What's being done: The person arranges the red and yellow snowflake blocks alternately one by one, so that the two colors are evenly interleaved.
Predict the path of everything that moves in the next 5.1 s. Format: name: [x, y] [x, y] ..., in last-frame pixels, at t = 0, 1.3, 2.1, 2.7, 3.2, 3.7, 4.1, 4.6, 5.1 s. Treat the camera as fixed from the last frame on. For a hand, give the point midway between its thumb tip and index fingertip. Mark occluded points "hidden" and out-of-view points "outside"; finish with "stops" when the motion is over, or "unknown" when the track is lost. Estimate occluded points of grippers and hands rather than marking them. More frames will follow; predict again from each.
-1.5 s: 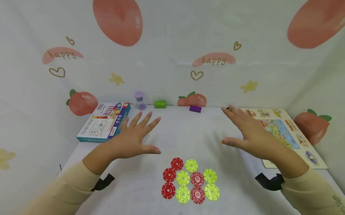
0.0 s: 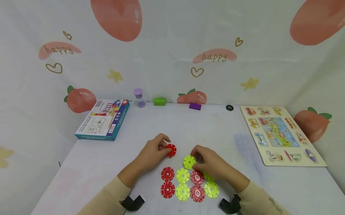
red snowflake disc: [170, 150] [147, 129] stops
yellow snowflake disc: [189, 162] [167, 132] [156, 129] stops
red snowflake disc: [197, 177] [197, 177] [197, 177] [197, 177] [197, 177] [197, 177] [197, 174] [183, 142] [177, 135]
left hand: [169, 147] [147, 137] [148, 137] [149, 137] [158, 143] unknown
right hand: [190, 163] [167, 142] [155, 139] [155, 132] [191, 136] [194, 175] [194, 173] [183, 140] [178, 145]

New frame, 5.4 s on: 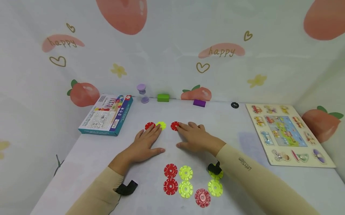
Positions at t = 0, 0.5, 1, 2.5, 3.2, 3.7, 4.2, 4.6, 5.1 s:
yellow snowflake disc: [216, 173] [216, 173] [216, 173] [216, 172] [198, 139] [191, 130] [183, 126] stops

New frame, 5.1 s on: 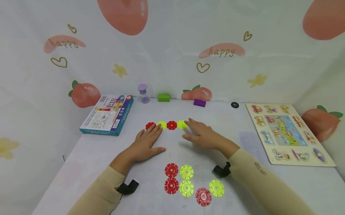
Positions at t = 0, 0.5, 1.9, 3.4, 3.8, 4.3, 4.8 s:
red snowflake disc: [203, 196] [203, 196] [203, 130] [192, 124] stops
right hand: [183, 130] [210, 153] [203, 128] [189, 134] [198, 135] [219, 178] [214, 179]

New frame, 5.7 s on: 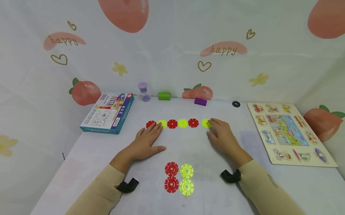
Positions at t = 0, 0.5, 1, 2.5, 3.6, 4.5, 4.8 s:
red snowflake disc: [171, 169] [171, 169] [171, 169] [174, 170] [216, 122] stops
right hand: [208, 127] [202, 130] [201, 131] [170, 171] [216, 128] [211, 130] [211, 128]

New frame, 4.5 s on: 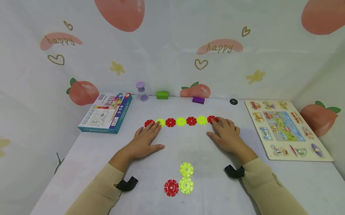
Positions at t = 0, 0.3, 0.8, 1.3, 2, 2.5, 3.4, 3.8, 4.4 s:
yellow snowflake disc: [187, 170] [187, 170] [187, 170] [187, 170] [191, 151] [229, 120] [223, 121] stops
right hand: [209, 128] [209, 126] [205, 122] [179, 163] [189, 148] [230, 119] [222, 125] [222, 125] [208, 119]

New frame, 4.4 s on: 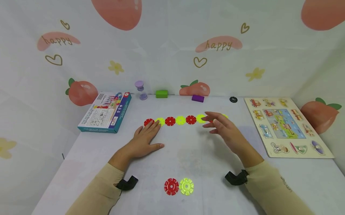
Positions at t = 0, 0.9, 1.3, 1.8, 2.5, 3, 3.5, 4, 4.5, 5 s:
red snowflake disc: [171, 186] [173, 183] [205, 129] [236, 119] stops
right hand: [207, 118] [170, 181] [206, 127] [238, 119] [233, 122] [232, 123] [231, 122] [230, 121] [226, 116] [187, 178]

